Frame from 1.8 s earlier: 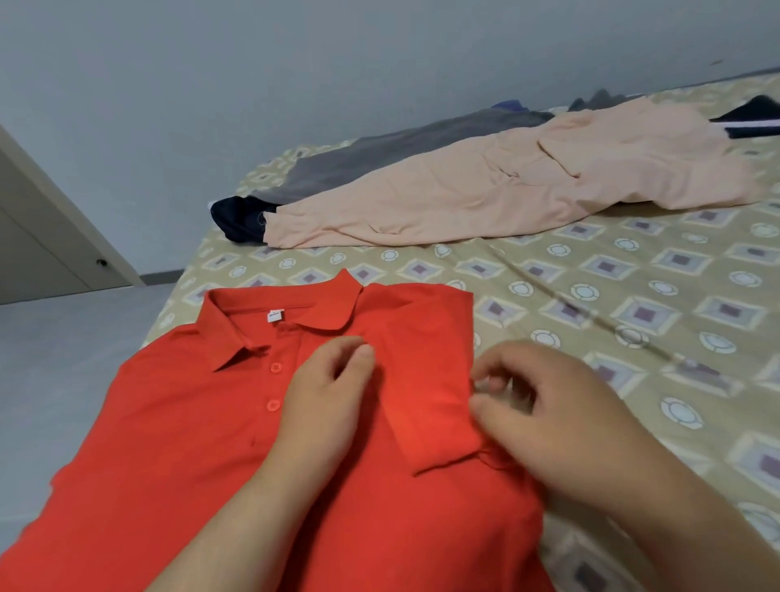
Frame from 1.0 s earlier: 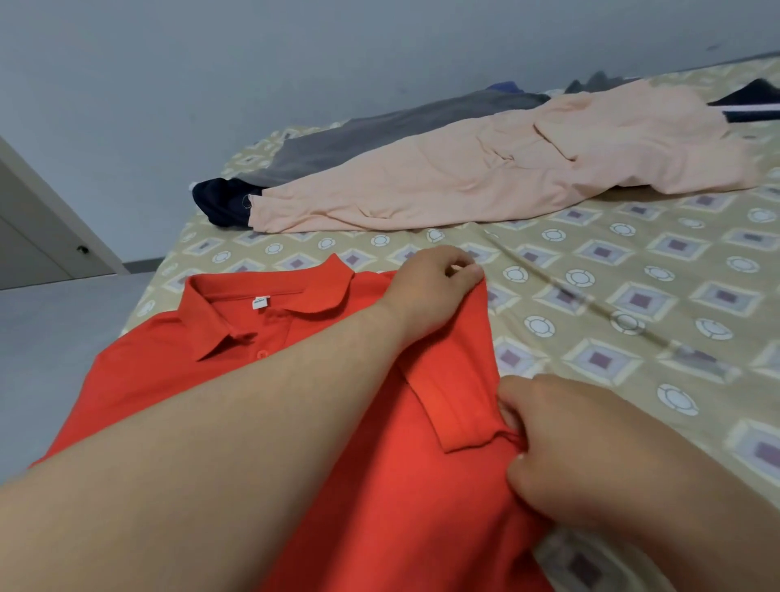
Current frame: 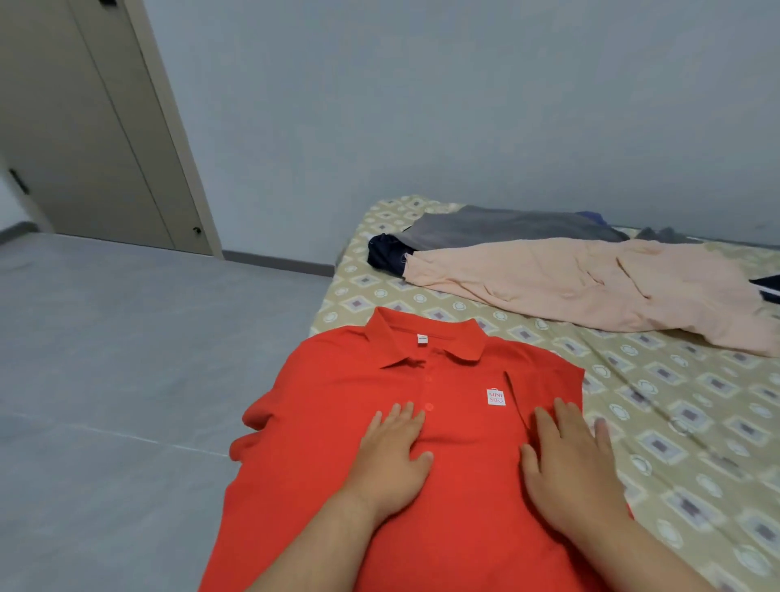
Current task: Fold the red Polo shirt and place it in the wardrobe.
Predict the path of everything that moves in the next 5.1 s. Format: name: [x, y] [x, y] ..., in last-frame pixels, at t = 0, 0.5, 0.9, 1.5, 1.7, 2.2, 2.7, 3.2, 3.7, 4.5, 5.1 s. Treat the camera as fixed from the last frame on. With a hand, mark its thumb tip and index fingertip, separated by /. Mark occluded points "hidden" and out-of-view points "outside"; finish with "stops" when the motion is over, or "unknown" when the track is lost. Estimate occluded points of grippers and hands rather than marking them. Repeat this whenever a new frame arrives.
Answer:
red polo shirt: [427, 507] [411, 499] [401, 495] [374, 482] [388, 480] [415, 483] [419, 487] [409, 496] [407, 498] [422, 487] [433, 498]
left hand: [428, 446]/[420, 405] [261, 434]/[284, 453] [254, 450]/[245, 434] [210, 400]/[199, 390] [296, 395]/[289, 400] [329, 365]/[329, 354] [313, 352]/[301, 335] [289, 471]/[291, 447] [278, 460]/[304, 437] [310, 362]/[305, 343] [359, 370]/[351, 346]
right hand: [519, 449]/[532, 414] [317, 469]/[328, 414] [321, 470]/[329, 421] [320, 472]/[328, 422] [332, 467]/[346, 413] [314, 469]/[330, 422] [332, 460]/[350, 405] [334, 470]/[329, 444] [330, 471]/[342, 454] [323, 475]/[340, 443] [326, 472]/[342, 438]

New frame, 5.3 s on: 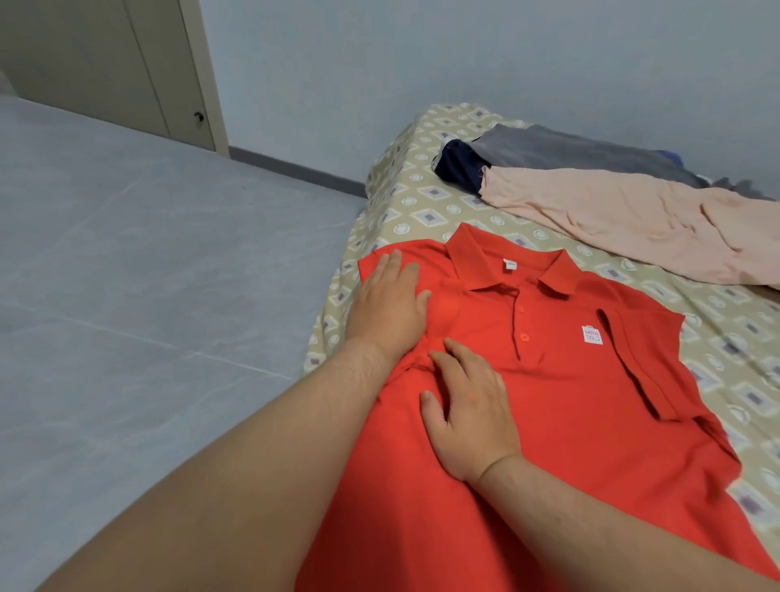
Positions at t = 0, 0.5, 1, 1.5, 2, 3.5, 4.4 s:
red polo shirt: [530, 439] [555, 480] [566, 555] outside hidden outside [572, 589]
left hand: [425, 290]/[411, 262] [399, 544]/[339, 478] outside outside unknown
right hand: [425, 394]/[431, 358] [436, 427]/[446, 371] outside outside unknown

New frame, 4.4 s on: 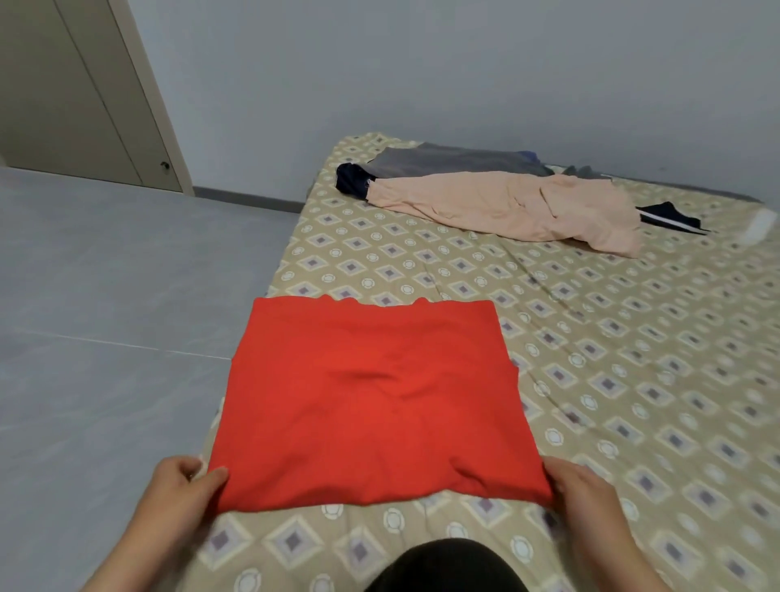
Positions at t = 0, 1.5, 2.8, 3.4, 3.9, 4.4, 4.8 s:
red polo shirt: [378, 403] [374, 411] [365, 429] [366, 404] [363, 404] [359, 405] [357, 407]
left hand: [231, 471]/[211, 482] [207, 487]/[206, 492] [165, 303]/[166, 308] [259, 372]/[257, 370] [291, 472]/[282, 476] [294, 472]/[290, 455] [289, 471]/[268, 475]
right hand: [541, 464]/[526, 462] [548, 489]/[545, 488] [575, 325]/[560, 302] [478, 359]/[476, 346] [501, 408]/[502, 389] [413, 475]/[417, 443] [423, 462]/[429, 456]

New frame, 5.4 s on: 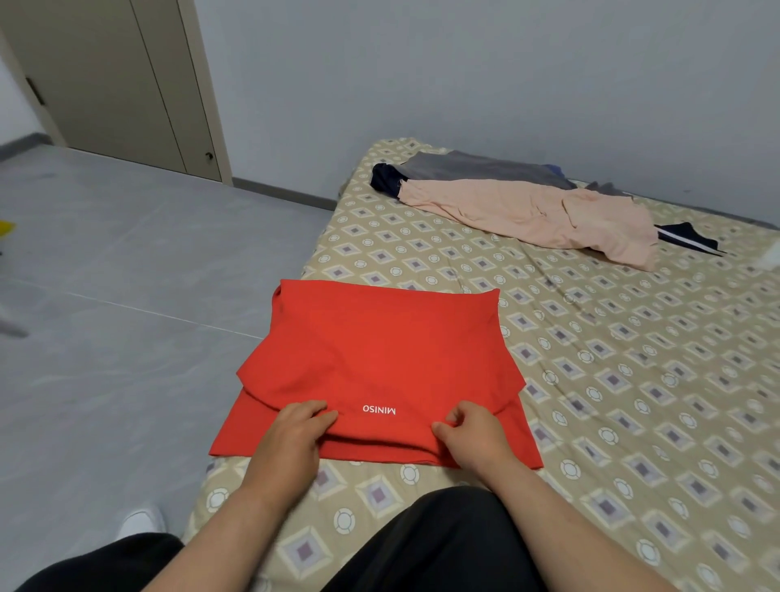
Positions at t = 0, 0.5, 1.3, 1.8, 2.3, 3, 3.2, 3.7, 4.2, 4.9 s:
red polo shirt: [381, 372] [381, 373] [381, 373] [381, 375] [328, 369] [333, 371] [333, 371] [311, 370] [304, 368] [312, 370]
left hand: [306, 441]/[330, 415] [332, 418]/[331, 383] [352, 414]/[331, 355] [336, 416]/[316, 371] [279, 381]/[276, 358] [333, 319]/[322, 320] [342, 315]/[341, 300] [275, 340]/[266, 349] [249, 383]/[245, 395] [275, 351]/[278, 362]
right hand: [434, 422]/[449, 426] [416, 431]/[435, 424] [410, 414]/[428, 371] [497, 378]/[512, 390] [345, 365]/[338, 340] [321, 373]/[322, 363] [312, 358]/[309, 346] [312, 333]/[310, 323] [311, 348]/[307, 345] [346, 337]/[352, 342]

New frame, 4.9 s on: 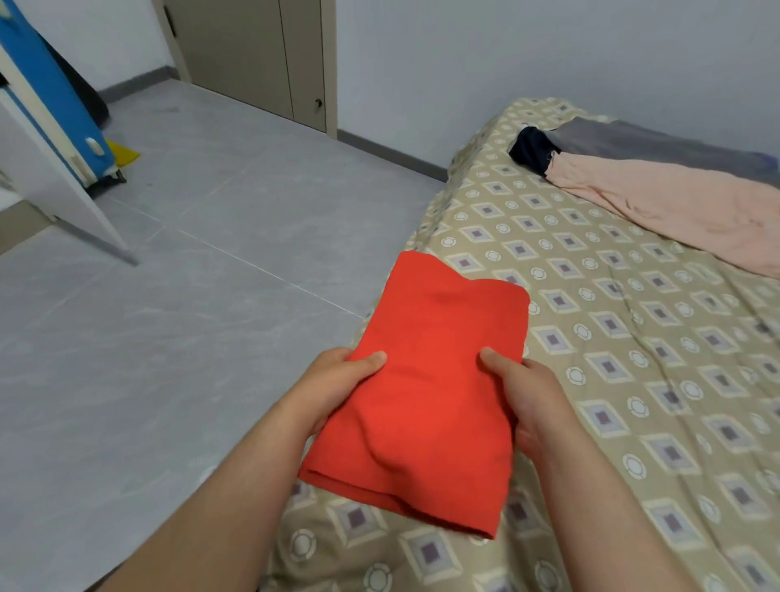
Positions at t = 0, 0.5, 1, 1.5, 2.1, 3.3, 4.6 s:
red polo shirt: [427, 391] [490, 408] [486, 405] [478, 399] [480, 396] [500, 389] [476, 398]
left hand: [385, 356]/[384, 368] [438, 375]/[415, 354] [484, 273]/[466, 289] [458, 270]/[464, 262] [491, 288]/[468, 300] [481, 316]/[491, 324] [409, 354]/[405, 355]
right hand: [478, 358]/[482, 364] [558, 374]/[580, 371] [518, 360]/[511, 343] [521, 350]/[516, 339] [488, 343]/[494, 321] [409, 363]/[448, 379] [500, 351]/[495, 351]

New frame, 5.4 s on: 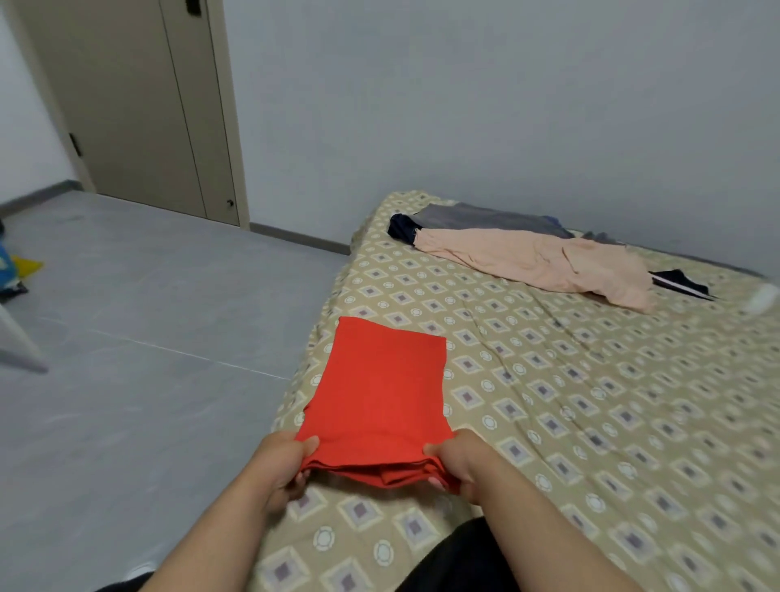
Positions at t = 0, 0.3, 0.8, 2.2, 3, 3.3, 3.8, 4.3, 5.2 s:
red polo shirt: [380, 403] [363, 424] [347, 492] [343, 459] [341, 454] [340, 456] [345, 464] [344, 465] [336, 465]
left hand: [313, 444]/[314, 446] [271, 458]/[278, 434] [216, 503]/[250, 491] [264, 452]/[269, 470] [276, 468]/[275, 456] [269, 470]/[267, 460] [284, 459]/[277, 461] [314, 458]/[330, 433] [286, 453]/[251, 458]
right hand: [426, 452]/[428, 456] [413, 469]/[417, 432] [427, 484]/[414, 491] [423, 452]/[420, 453] [379, 499]/[389, 516] [384, 490]/[389, 495] [390, 454]/[393, 473] [373, 448]/[384, 413] [370, 441]/[404, 411]

